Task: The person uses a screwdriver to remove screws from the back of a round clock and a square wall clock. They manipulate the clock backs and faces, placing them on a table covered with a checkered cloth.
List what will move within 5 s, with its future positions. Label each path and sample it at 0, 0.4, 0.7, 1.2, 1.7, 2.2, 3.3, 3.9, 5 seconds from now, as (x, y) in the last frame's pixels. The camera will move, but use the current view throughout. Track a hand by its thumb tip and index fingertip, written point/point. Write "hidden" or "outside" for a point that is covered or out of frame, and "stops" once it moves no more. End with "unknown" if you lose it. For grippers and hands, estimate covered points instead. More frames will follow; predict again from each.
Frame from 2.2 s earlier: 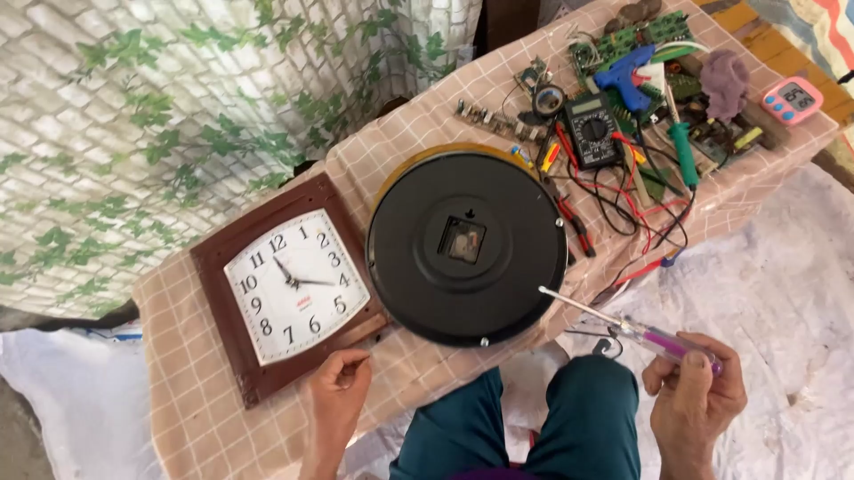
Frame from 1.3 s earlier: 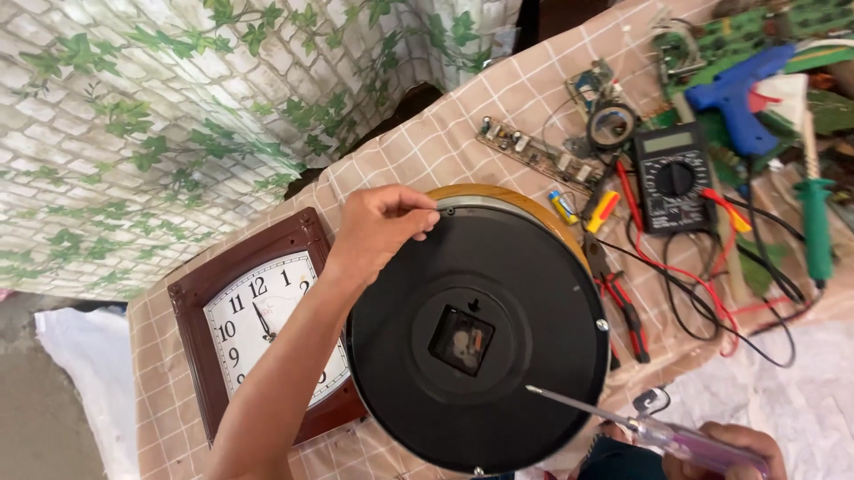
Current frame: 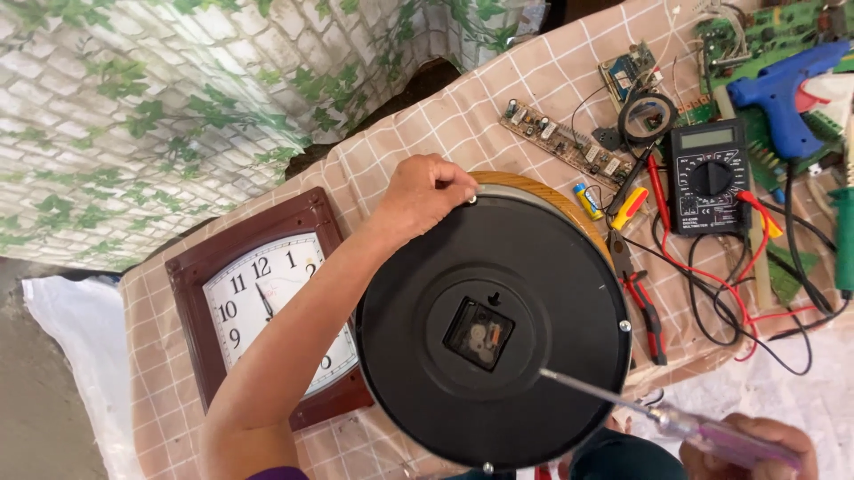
purple-handled screwdriver: (670, 420) (552, 239) (496, 228) (485, 224) (483, 219) (464, 218) (467, 205) (449, 192) (440, 179)
left hand: (471, 191)/(477, 193) (462, 187)/(480, 180) (465, 192)/(484, 185) (473, 190)/(487, 183) (475, 189)/(489, 182) (472, 186)/(490, 179) (455, 187)/(482, 188) (457, 202)/(450, 212) (465, 190)/(457, 195)
right hand: (777, 463)/(746, 427) (600, 259)/(604, 235) (513, 225)/(521, 206) (500, 214)/(513, 198) (491, 209)/(509, 194) (469, 204)/(490, 186) (467, 190)/(510, 179) (436, 166)/(503, 158) (427, 151)/(486, 143)

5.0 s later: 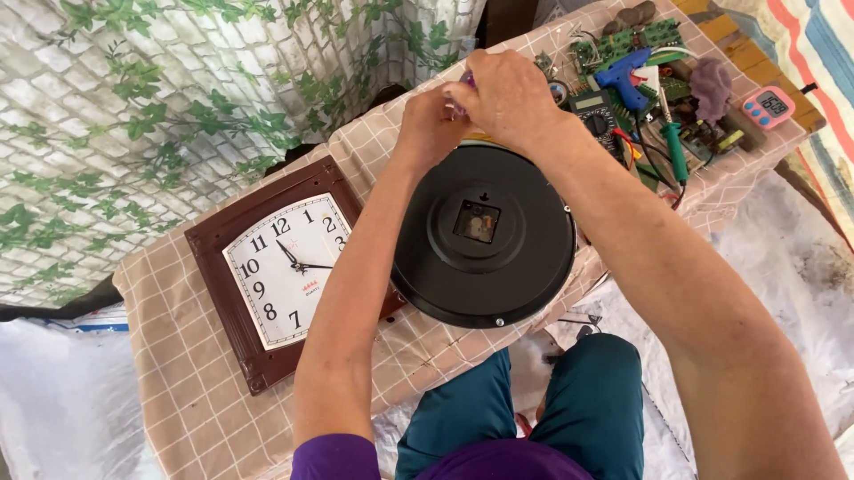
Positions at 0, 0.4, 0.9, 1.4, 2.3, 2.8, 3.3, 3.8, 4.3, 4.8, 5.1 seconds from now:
left hand: (470, 116)/(464, 120) (466, 110)/(459, 116) (464, 111)/(457, 119) (458, 118)/(444, 124) (469, 120)/(465, 103) (439, 158)/(432, 163) (438, 156)/(448, 148) (442, 147)/(450, 153) (440, 150)/(454, 143) stops
right hand: (449, 85)/(482, 81) (465, 87)/(456, 79) (454, 82)/(486, 71) (441, 88)/(474, 73) (462, 96)/(461, 83) (464, 88)/(477, 73) (474, 81)/(492, 74) (470, 100)/(488, 86) stops

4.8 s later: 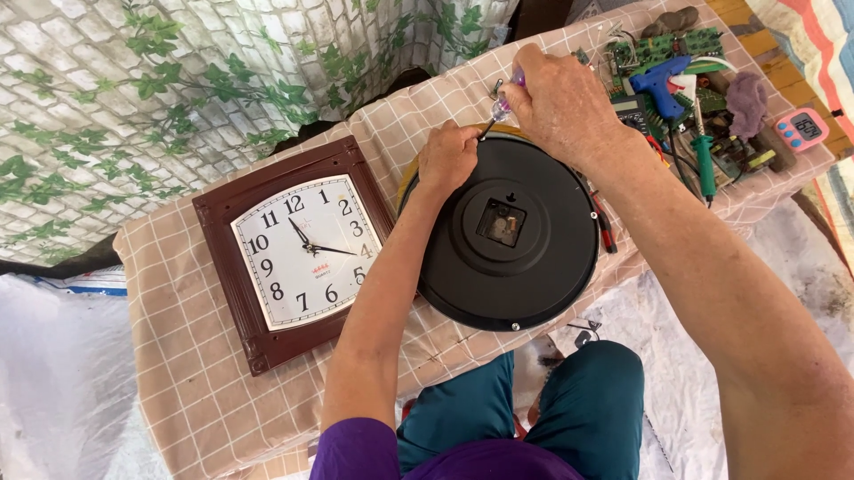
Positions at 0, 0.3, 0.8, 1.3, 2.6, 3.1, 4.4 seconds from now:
left hand: (469, 139)/(480, 132) (468, 140)/(483, 134) (469, 139)/(483, 133) (459, 160)/(447, 134) (515, 129)/(499, 93) (507, 102)/(497, 105) (513, 100)/(502, 107)
right hand: (510, 87)/(526, 82) (512, 88)/(529, 80) (510, 86)/(527, 77) (514, 87)/(530, 77) (511, 74)/(532, 67) (499, 65)/(535, 65) (508, 66)/(538, 64)

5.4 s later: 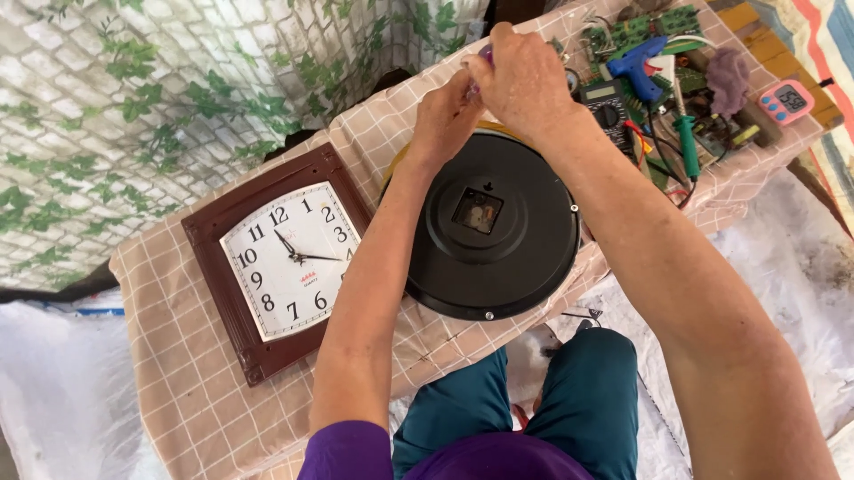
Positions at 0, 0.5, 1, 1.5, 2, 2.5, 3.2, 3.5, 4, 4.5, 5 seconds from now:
purple-handled screwdriver: (472, 88) (474, 92) (486, 84) (507, 122) (548, 257) (604, 328) (597, 339) (610, 342) (626, 359) (637, 364) (636, 362)
left hand: (487, 90)/(483, 98) (484, 94)/(477, 104) (487, 105)/(484, 68) (388, 252)/(362, 230) (372, 304)/(370, 291) (369, 342)/(360, 331) (370, 327)/(370, 323) (374, 329)/(374, 323) (377, 225)/(382, 222) (380, 219)/(382, 216) (379, 223)/(385, 211)
right hand: (469, 58)/(500, 55) (470, 72)/(488, 53) (494, 67)/(507, 69) (538, 114)/(538, 102) (617, 280)/(611, 261) (675, 353)/(660, 337) (665, 361)/(650, 354) (678, 368)/(663, 356) (698, 389)/(682, 376) (711, 397)/(694, 384) (709, 395)/(693, 386)

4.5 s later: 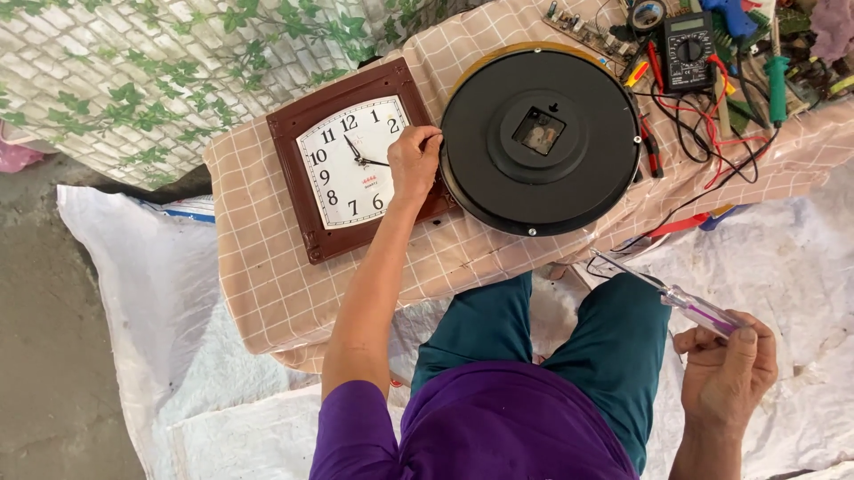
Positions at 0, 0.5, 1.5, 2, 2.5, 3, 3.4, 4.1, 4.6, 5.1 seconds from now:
purple-handled screwdriver: (674, 296) (673, 295) (675, 304) (657, 299) (654, 303) (666, 305) (675, 315) (666, 316) (627, 267) (583, 253)
small silver screw: (442, 136) (442, 133) (440, 131) (422, 236) (419, 247) hidden hidden hidden hidden hidden
left hand: (437, 136)/(440, 133) (437, 140)/(443, 129) (432, 131)/(440, 132) (423, 239)/(424, 230) (418, 250)/(421, 237) (419, 243)/(418, 234) (374, 234)/(364, 220) (349, 233)/(343, 219) (504, 236)/(483, 226) (510, 225)/(504, 237)
right hand: (747, 330)/(731, 321) (746, 329)/(730, 322) (747, 338)/(733, 333) (723, 328)/(709, 326) (718, 329)/(702, 326) (729, 330)/(706, 333) (741, 335)/(712, 330) (737, 330)/(707, 325) (706, 274)/(688, 264) (626, 272)/(628, 245)

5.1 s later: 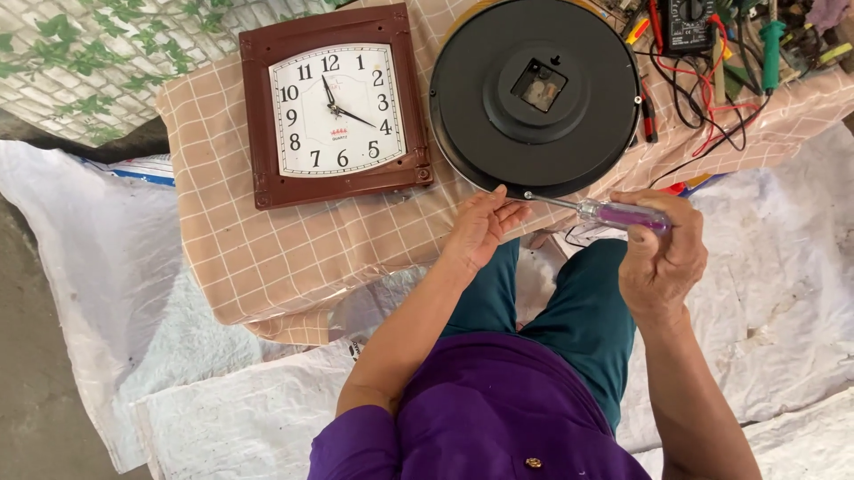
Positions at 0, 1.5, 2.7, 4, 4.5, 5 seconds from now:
purple-handled screwdriver: (595, 211) (586, 224) (560, 205) (564, 201) (573, 200) (580, 203)
left hand: (505, 187)/(498, 200) (523, 202)/(511, 189) (527, 201)/(517, 193) (528, 197)/(520, 190) stops
right hand: (642, 229)/(641, 202) (615, 245)/(626, 219) (602, 219)/(586, 181) (579, 211)/(586, 188) (579, 204)/(587, 174) (573, 196)/(602, 170)

